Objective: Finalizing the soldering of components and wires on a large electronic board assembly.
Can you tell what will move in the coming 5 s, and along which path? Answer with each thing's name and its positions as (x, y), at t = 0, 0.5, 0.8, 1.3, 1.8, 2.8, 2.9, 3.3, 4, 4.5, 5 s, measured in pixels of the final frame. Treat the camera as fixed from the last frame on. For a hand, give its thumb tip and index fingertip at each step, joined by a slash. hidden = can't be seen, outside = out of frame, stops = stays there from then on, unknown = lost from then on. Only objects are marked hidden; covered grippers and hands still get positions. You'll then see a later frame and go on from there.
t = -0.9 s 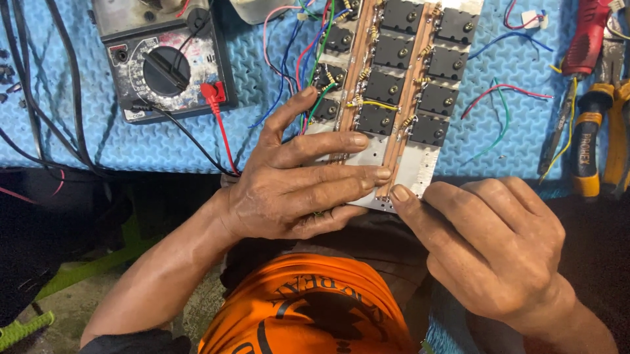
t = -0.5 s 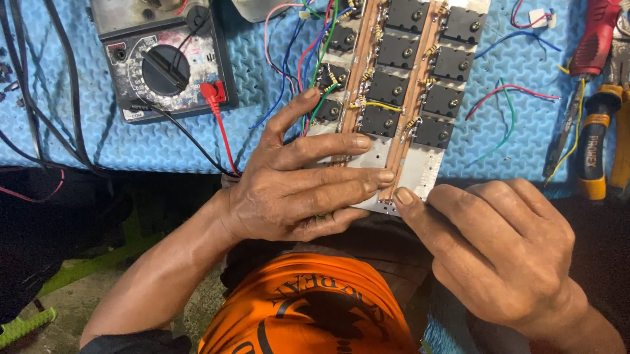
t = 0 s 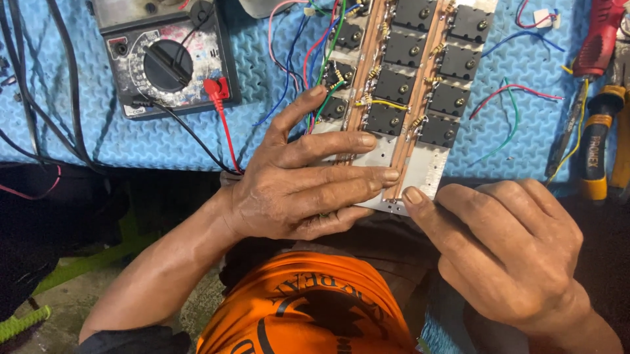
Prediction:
small flat copper-clad board scrap: hidden hidden hidden (408, 203) (408, 201) (412, 202) (411, 202) (410, 202) (411, 199) (412, 224) (412, 199)
right hand: (459, 211)/(414, 199) (462, 209)/(413, 199) (469, 209)/(416, 199) (473, 208)/(423, 202) (461, 192)/(424, 197) (461, 188)/(429, 197) (462, 191)/(427, 199) (464, 192)/(428, 199) (455, 187)/(423, 193) (433, 220)/(415, 216) (441, 184)/(427, 192)

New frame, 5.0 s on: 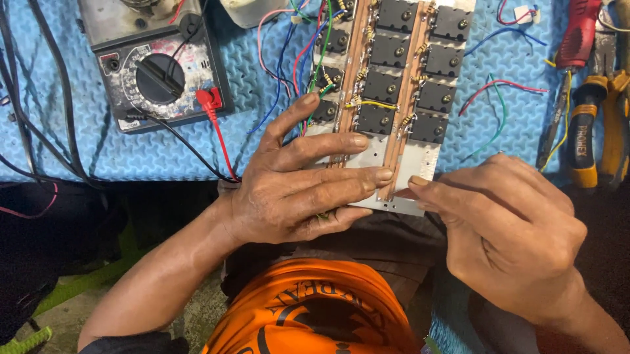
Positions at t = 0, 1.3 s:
right hand: (434, 178)/(420, 187) (447, 176)/(419, 188)

